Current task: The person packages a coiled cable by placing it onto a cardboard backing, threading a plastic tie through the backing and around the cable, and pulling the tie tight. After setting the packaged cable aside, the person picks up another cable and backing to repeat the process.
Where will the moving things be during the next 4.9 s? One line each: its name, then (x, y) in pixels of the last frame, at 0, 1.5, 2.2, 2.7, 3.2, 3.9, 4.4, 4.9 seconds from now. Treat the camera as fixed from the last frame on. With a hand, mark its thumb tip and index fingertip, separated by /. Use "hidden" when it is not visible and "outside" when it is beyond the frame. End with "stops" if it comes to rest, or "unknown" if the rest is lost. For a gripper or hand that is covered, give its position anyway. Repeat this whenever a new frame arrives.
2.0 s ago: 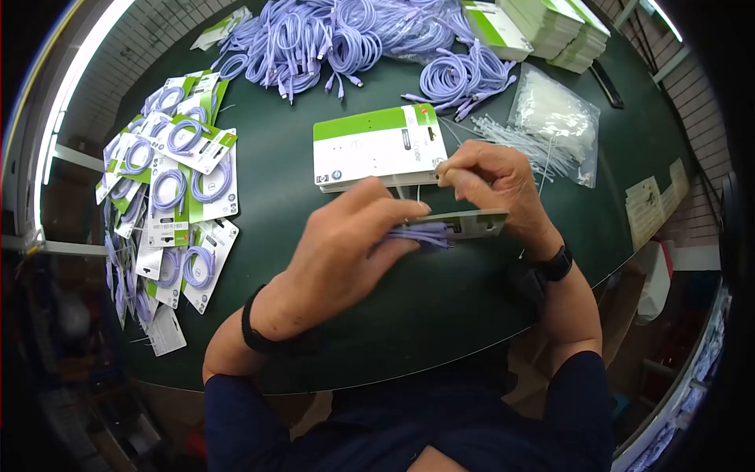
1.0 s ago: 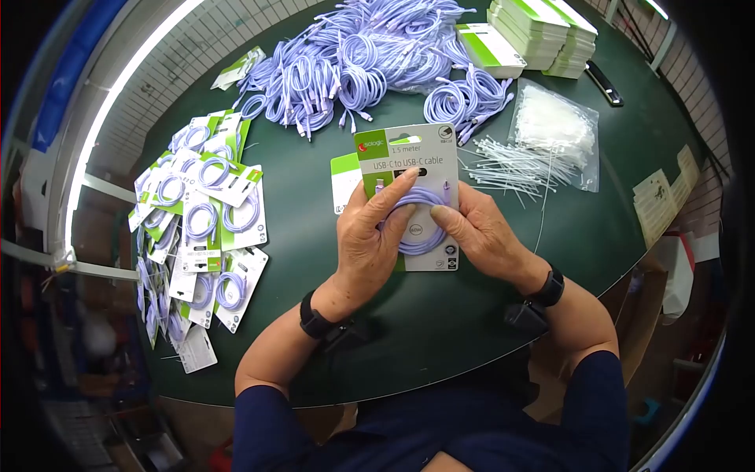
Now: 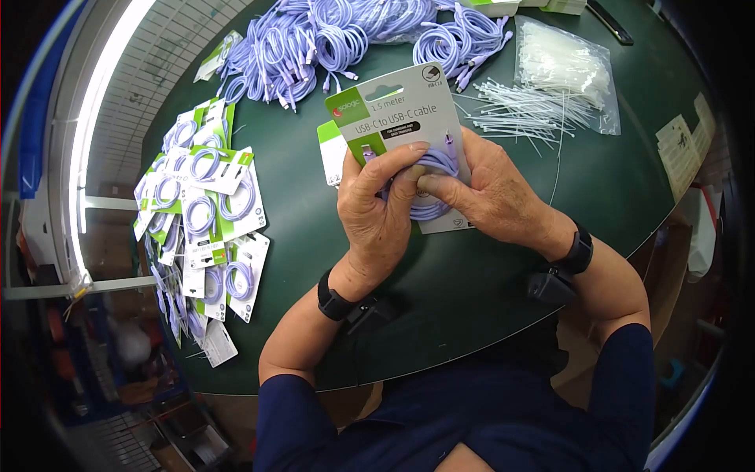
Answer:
green and white cardboard backing card: (403, 151) (427, 150) (422, 168) (421, 170) (421, 180) (430, 195) (430, 179) (428, 177)
coiled lavender cable: (421, 185) (429, 175) (419, 189) (418, 192) (418, 198) (421, 200) (421, 192) (422, 193)
left hand: (420, 167)/(418, 147) (415, 172)/(397, 124) (412, 189)/(416, 138) (411, 188)/(414, 136) (414, 191)/(419, 144) (410, 190)/(398, 168) (409, 188)/(399, 179) (409, 186)/(404, 181)
right hand: (423, 185)/(413, 141) (447, 147)/(425, 134) (438, 173)/(409, 170) (435, 167)/(417, 161) (432, 180)/(411, 176) (456, 150)/(447, 132) (440, 175)/(436, 166) (437, 172)/(434, 166)

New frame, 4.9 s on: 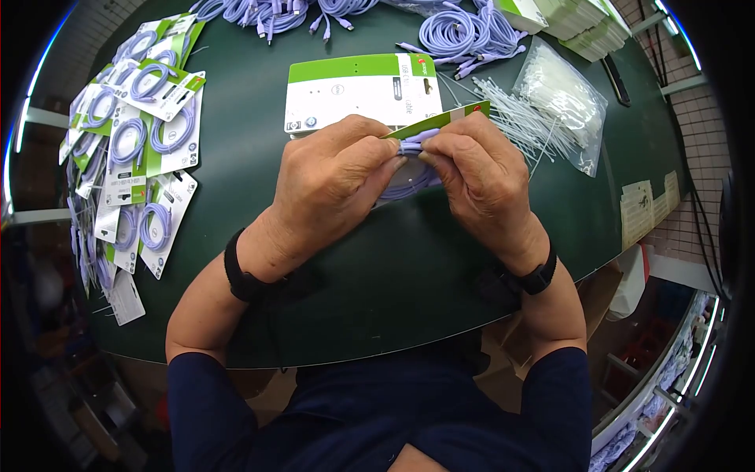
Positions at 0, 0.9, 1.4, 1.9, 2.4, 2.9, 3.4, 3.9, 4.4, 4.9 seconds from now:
green and white cardboard backing card: (420, 153) (427, 104) (421, 112) (415, 121) (458, 87) (496, 110) (543, 93) (443, 117) (455, 120) (446, 122)
coiled lavender cable: (407, 169) (404, 131) (414, 151) (423, 163) (458, 114) (492, 145) (528, 124) (430, 130) (468, 139) (456, 136)
left hand: (391, 157)/(392, 150) (377, 119)/(363, 103) (411, 140)/(424, 75) (422, 138)/(440, 109) (429, 162)/(457, 108) (470, 214)/(512, 198) (520, 187)/(483, 111) (411, 115)/(363, 11) (440, 116)/(401, 16) (426, 123)/(426, 87)
right hand: (429, 151)/(432, 144) (522, 97)/(556, 65) (431, 149)/(431, 105) (439, 145)/(428, 114) (493, 104)/(469, 84) (535, 129)/(500, 101) (567, 123)/(535, 91) (600, 115)/(636, 73) (477, 152)/(494, 105) (513, 121)/(526, 72)

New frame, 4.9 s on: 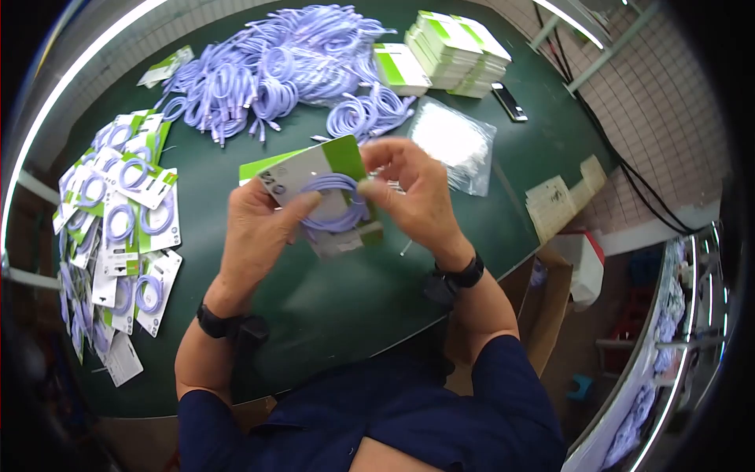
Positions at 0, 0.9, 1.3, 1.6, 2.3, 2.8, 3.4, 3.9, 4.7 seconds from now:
green and white cardboard backing card: (324, 197) (327, 196) (302, 181) (278, 181) (273, 189) (273, 192) (272, 197) (328, 261) (296, 233)
coiled lavender cable: (332, 203) (338, 209) hidden hidden hidden hidden hidden (335, 265) (297, 232)
white plastic zip tie: (408, 245) (413, 232) (403, 202) (373, 211) (334, 223) (333, 220) (318, 219) (333, 222) (285, 218)
left hand: (313, 201)/(313, 180) (322, 204)/(319, 181) (297, 194)/(287, 180) (282, 193)/(271, 179) (286, 218)/(270, 210) unknown
right hand: (362, 185)/(367, 153) (415, 236)/(417, 230) (396, 197)/(396, 204) (362, 190)/(359, 199) (331, 216)/(331, 210) (328, 223)/(329, 211) (318, 220)/(314, 210) (335, 252)/(323, 232) (308, 218)/(298, 214)

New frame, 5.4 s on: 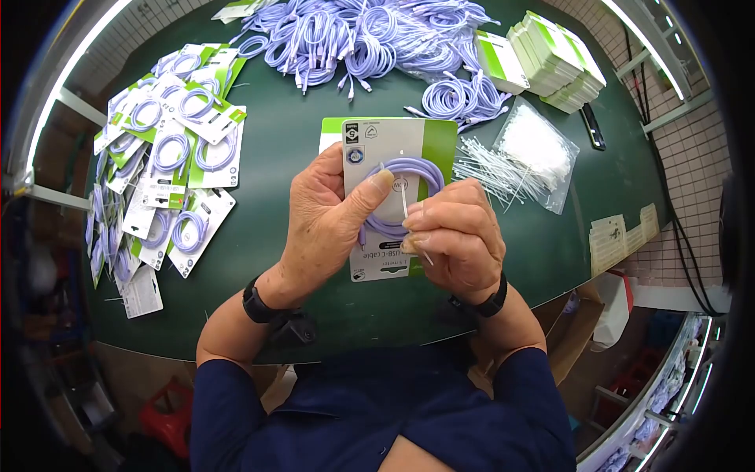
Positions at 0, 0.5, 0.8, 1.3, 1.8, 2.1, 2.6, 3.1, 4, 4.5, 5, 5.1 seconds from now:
green and white cardboard backing card: (395, 201) (395, 197) (397, 199) (397, 201) (406, 211) (409, 213) (410, 212) (411, 212) (411, 211) (407, 213) (417, 213) (426, 222)
coiled lavender cable: (401, 197) (402, 195) (402, 195) (402, 196) (409, 210) (410, 214) (410, 212) (411, 213) (409, 215) (405, 216) (418, 218) (424, 227)
white plastic zip tie: (407, 218) (408, 219) (400, 232) (399, 234) (441, 181) (440, 172) (424, 209) (428, 211) (424, 201) (421, 200) (452, 172) (434, 199)
left hand: (385, 175)/(388, 147) (384, 176)/(386, 145) (386, 177)/(390, 147) (387, 175)/(391, 149) (402, 192)/(407, 164) (407, 195)/(411, 167) (402, 194)/(407, 165) (405, 195)/(409, 166) (408, 196)/(410, 170) (407, 197)/(407, 170) (410, 205)/(417, 177) (417, 212)/(424, 182)
right hand: (399, 231)/(422, 238) (397, 262)/(423, 253) (390, 244)/(408, 244) (394, 224)/(399, 225) (428, 194)/(444, 187) (430, 178)/(439, 168) (426, 215)/(429, 211) (427, 202)/(436, 198) (425, 190)/(429, 184) (429, 191)/(428, 184) (479, 157)/(482, 141) (467, 158)/(461, 149)

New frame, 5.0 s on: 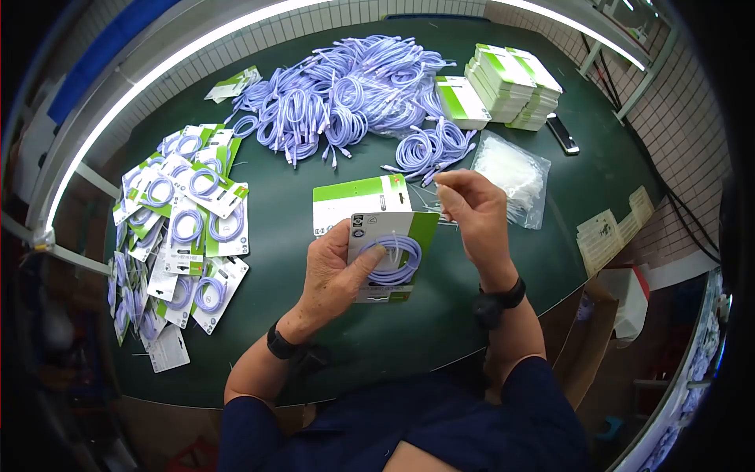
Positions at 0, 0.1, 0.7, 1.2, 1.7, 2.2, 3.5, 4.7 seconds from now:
green and white cardboard backing card: (389, 256) (396, 262) (406, 268) (402, 271) (383, 275) (366, 245) (387, 232) (398, 223)
coiled lavender cable: (390, 260) (396, 266) (406, 273) (402, 274) (386, 278) (367, 243) (387, 224) (397, 221)
white plastic zip tie: (413, 218) (404, 242) (414, 260) (405, 252) (398, 245) (363, 219) (383, 200) (407, 194)
left hand: (382, 250)/(385, 228) (387, 255)/(391, 231) (399, 265)/(399, 243) (397, 262)/(397, 240) (387, 252)/(382, 229) (365, 227)/(349, 192) (399, 254)/(396, 237) (383, 239)/(377, 212)
right hand: (431, 202)/(433, 187) (423, 204)/(420, 198) (416, 236)/(409, 239) (405, 217)/(410, 215) (406, 208)/(413, 203) (379, 240)/(376, 221) (402, 218)/(398, 208) (420, 208)/(410, 195)

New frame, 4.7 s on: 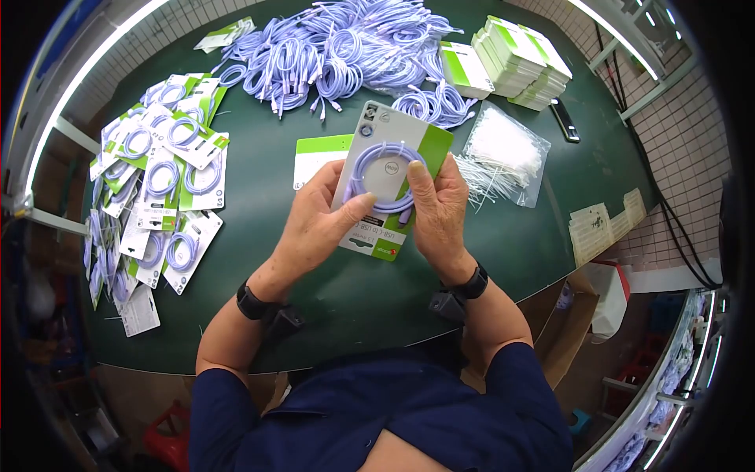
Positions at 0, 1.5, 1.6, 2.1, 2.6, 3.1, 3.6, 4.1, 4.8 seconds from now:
green and white cardboard backing card: (388, 181) (388, 145) (392, 142) (361, 170) (364, 164) (174, 121) (127, 130) (153, 117) (153, 117)
coiled lavender cable: (387, 178) (383, 173) (387, 171) (363, 189) (366, 180) (177, 129) (131, 130) (158, 122) (158, 122)
coiled lavender cable: (416, 109) (416, 109) (416, 109) (416, 109) (416, 109) (416, 109) (416, 109) (417, 113) (398, 75)
left hand: (370, 197)/(365, 167) (350, 170)/(327, 120) (350, 169)/(330, 120) (358, 161)/(354, 150) (352, 192)/(355, 174) (215, 138)/(218, 123) (150, 135)/(124, 122) (410, 125)/(402, 115) (400, 69)/(400, 71)
right hand: (414, 166)/(404, 151) (390, 181)/(392, 172) (393, 178)/(393, 171) (378, 184)/(377, 181) (387, 174)/(382, 168) (375, 190)/(370, 193) (368, 203)/(367, 206) (370, 206)/(371, 206) (371, 206)/(373, 203)

